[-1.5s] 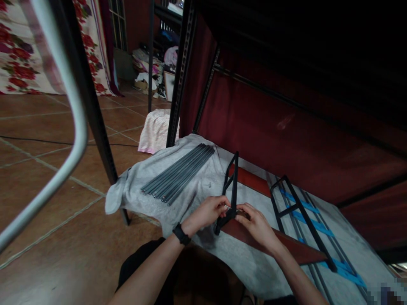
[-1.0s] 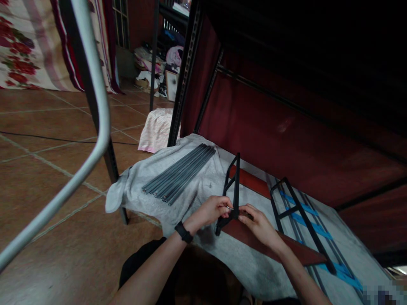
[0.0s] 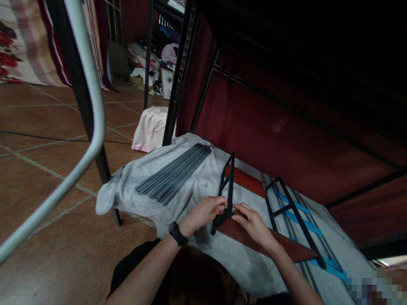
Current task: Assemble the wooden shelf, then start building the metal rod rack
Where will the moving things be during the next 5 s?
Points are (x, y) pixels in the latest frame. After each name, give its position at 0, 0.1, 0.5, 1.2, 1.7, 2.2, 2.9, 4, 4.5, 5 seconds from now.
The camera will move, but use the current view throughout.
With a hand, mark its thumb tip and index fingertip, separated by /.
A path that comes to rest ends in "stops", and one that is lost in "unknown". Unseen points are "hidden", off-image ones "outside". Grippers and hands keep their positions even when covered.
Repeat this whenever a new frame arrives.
left hand: (223, 209)/(227, 213) (224, 209)/(227, 213) (224, 209)/(228, 214) (226, 211)/(229, 214) (225, 209)/(228, 215) (222, 209)/(229, 205) (228, 205)/(224, 209) stops
right hand: (234, 216)/(229, 208) (234, 215)/(229, 209) (234, 215)/(228, 210) (236, 216)/(233, 204) (235, 216)/(226, 205) (230, 219)/(227, 205) (229, 217)/(228, 206) (229, 217)/(228, 202) stops

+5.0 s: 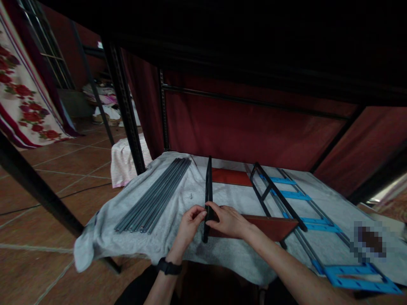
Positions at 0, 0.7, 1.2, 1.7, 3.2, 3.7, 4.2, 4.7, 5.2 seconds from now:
right hand: (208, 223)/(207, 205) (208, 222)/(207, 207) (208, 220)/(207, 207) (207, 221)/(207, 204) (207, 225)/(209, 200) (221, 217)/(211, 203) stops

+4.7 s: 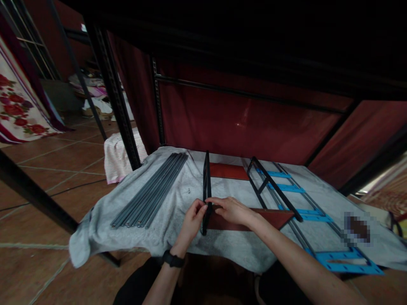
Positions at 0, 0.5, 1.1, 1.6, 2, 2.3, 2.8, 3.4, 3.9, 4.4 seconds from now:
right hand: (217, 211)/(205, 201) (217, 211)/(205, 200) (217, 211)/(205, 200) (217, 211)/(205, 200) (217, 211)/(204, 200) (217, 212)/(204, 200) (217, 212)/(205, 199) (217, 212)/(204, 199) (217, 212)/(205, 199) (237, 219)/(228, 202)

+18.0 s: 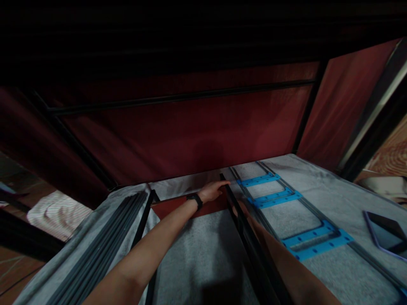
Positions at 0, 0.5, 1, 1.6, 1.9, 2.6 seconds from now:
wooden shelf with black metal side frames: (194, 258) (194, 261) (198, 264) (206, 261) stops
left hand: (221, 194)/(231, 184) (221, 195)/(231, 187) (222, 199)/(231, 183) (180, 215)/(188, 189) (122, 248)/(127, 248) (130, 277)/(125, 282)

